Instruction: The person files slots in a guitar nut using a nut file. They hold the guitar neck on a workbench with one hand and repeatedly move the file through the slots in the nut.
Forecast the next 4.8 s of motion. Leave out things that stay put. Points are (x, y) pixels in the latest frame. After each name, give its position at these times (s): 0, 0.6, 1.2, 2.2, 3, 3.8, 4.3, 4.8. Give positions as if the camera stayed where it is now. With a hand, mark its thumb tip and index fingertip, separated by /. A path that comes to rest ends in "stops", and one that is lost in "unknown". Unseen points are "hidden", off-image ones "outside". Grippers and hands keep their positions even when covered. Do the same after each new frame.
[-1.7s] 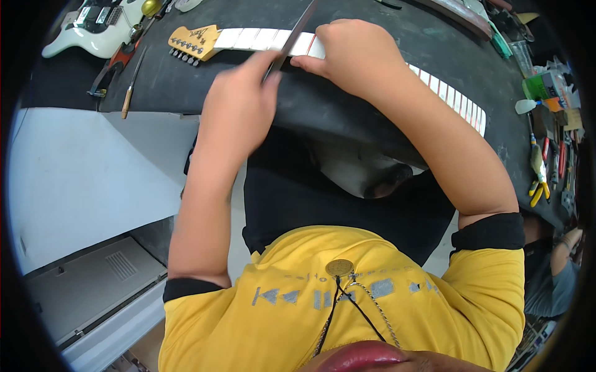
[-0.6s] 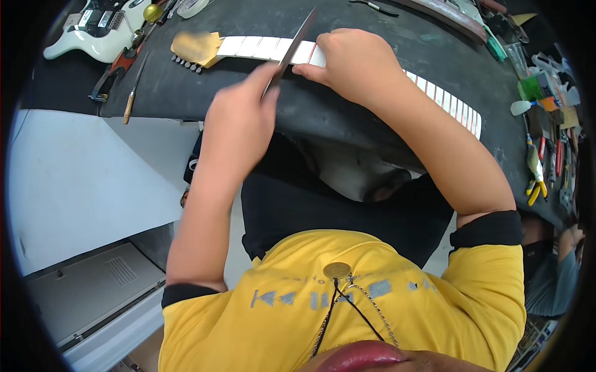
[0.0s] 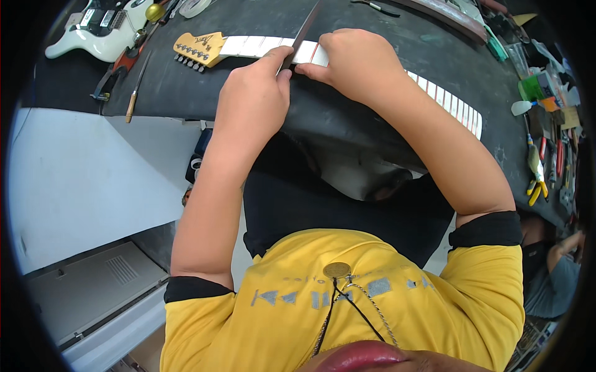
long dark metal file: (299, 40) (300, 41) (300, 42) (292, 65) (279, 84) (300, 34) (236, 148) (275, 113)
left hand: (281, 78)/(284, 55) (282, 82)/(285, 60) (280, 90)/(283, 65) (273, 112)/(277, 84) (258, 143)/(263, 112) (283, 71)/(284, 52) (232, 209)/(226, 183) (251, 178)/(253, 145)
right hand: (304, 67)/(336, 61) (305, 67)/(339, 60) (304, 66)/(338, 57) (309, 68)/(340, 61) (305, 75)/(334, 61) (301, 68)/(332, 64) (320, 66)/(346, 55) (319, 73)/(349, 61)

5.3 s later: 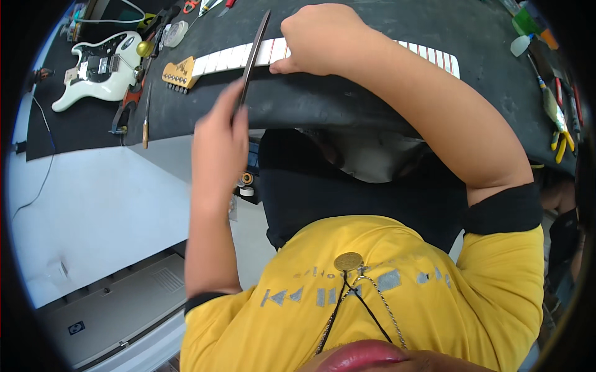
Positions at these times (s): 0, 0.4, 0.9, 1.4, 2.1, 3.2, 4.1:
long dark metal file: (250, 62) (244, 45) (242, 50) (245, 51) (248, 76) (244, 97) (250, 40)
left hand: (238, 115)/(236, 89) (232, 92)/(231, 70) (232, 93)/(232, 69) (233, 96)/(235, 71) (239, 133)/(236, 103) (240, 150)/(235, 120) (237, 84)/(237, 62)

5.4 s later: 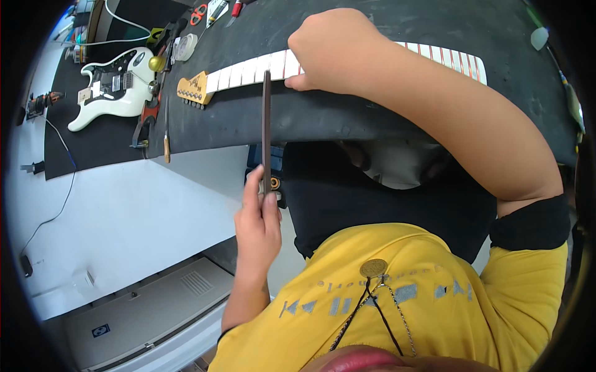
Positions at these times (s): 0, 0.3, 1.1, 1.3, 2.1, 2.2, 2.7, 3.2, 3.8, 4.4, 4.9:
long dark metal file: (266, 136) (267, 53) (268, 141) (268, 59) (268, 127) (268, 139) (269, 142) (268, 131) (252, 143) (274, 62) (271, 60)
left hand: (269, 187)/(262, 156) (264, 110)/(259, 83) (269, 192)/(261, 161) (265, 112)/(259, 87) (268, 180)/(261, 150) (269, 194)/(260, 164) (268, 191)/(260, 162) (267, 180)/(259, 150) (251, 205)/(248, 178) (270, 108)/(267, 87) (269, 106)/(265, 80)
right hand: (305, 80)/(324, 60) (303, 79)/(322, 59) (304, 79)/(325, 61) (302, 78)/(322, 58) (301, 79)/(332, 59) (298, 81)/(329, 59) (301, 81)/(334, 61) (301, 80)/(332, 60) (298, 78)/(334, 56) (292, 72)/(322, 56) (291, 75)/(321, 53)

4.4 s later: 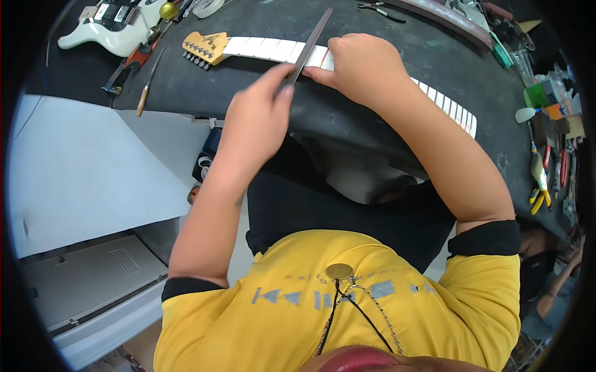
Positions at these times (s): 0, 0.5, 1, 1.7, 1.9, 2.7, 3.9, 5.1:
long dark metal file: (304, 54) (305, 51) (306, 47) (279, 109) (286, 89) (294, 79) (275, 123) (287, 95)
left hand: (283, 94)/(285, 74) (284, 92)/(289, 67) (285, 90)/(292, 65) (259, 160)/(265, 131) (266, 140)/(271, 111) (272, 130)/(278, 98) (255, 174)/(260, 144) (265, 156)/(271, 125)

